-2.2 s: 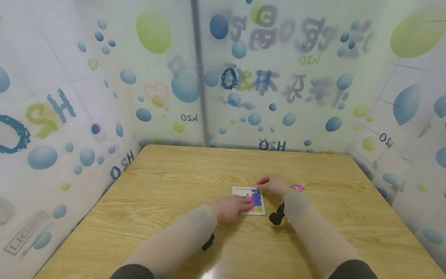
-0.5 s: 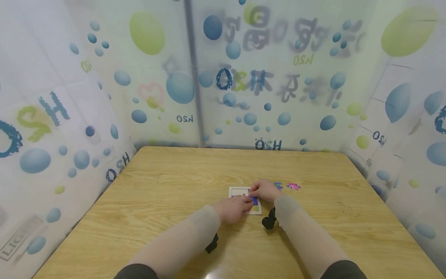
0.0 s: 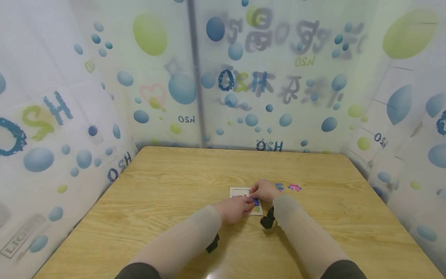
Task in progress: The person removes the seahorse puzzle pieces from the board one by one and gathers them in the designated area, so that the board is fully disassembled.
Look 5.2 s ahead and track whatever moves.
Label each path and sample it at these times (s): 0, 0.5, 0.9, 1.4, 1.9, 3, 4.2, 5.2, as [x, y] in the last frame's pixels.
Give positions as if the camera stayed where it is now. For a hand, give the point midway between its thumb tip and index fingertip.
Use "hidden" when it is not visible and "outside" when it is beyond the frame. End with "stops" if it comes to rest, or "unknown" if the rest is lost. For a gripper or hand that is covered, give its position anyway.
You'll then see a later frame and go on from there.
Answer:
blue-purple corner puzzle piece: hidden hidden hidden [254, 192] [253, 191] [253, 191] [260, 187] [289, 184]
right hand: [247, 196] [247, 196] [247, 196] [248, 192] [248, 192] [248, 191] [255, 184] [284, 181]

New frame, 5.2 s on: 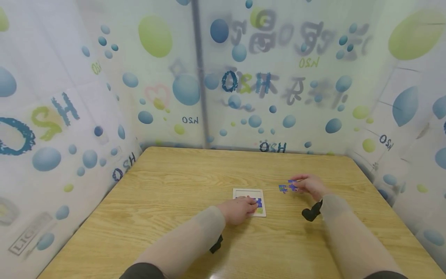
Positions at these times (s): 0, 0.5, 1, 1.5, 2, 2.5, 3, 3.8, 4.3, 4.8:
blue-purple corner puzzle piece: [293, 185] [306, 185] [315, 188] [314, 191] [314, 190] [314, 191] [313, 190] hidden hidden [314, 191]
right hand: [287, 183] [300, 183] [311, 188] [312, 189] [312, 189] [311, 187] [310, 186] [295, 181] [275, 182] [258, 190]

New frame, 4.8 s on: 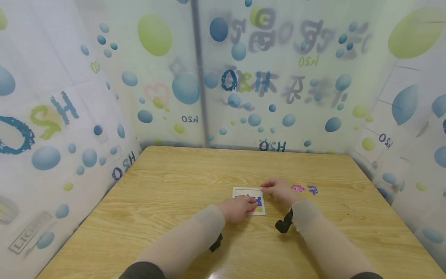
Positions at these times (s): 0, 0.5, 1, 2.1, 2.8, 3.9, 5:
left hand: [252, 210] [252, 209] [251, 209] [235, 215] stops
right hand: [257, 189] [254, 195] [254, 195] [254, 195] [250, 192] [234, 199] [234, 199]

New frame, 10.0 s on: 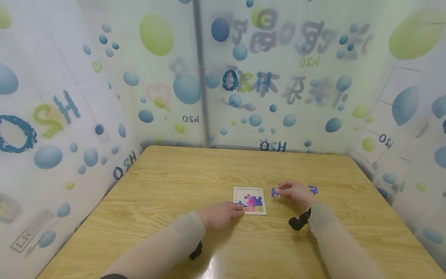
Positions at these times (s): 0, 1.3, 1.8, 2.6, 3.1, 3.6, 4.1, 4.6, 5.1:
blue and white edge puzzle piece: [276, 193] [285, 199] stops
right hand: [273, 191] [283, 197] [278, 193] [248, 190] [244, 196] [246, 198] stops

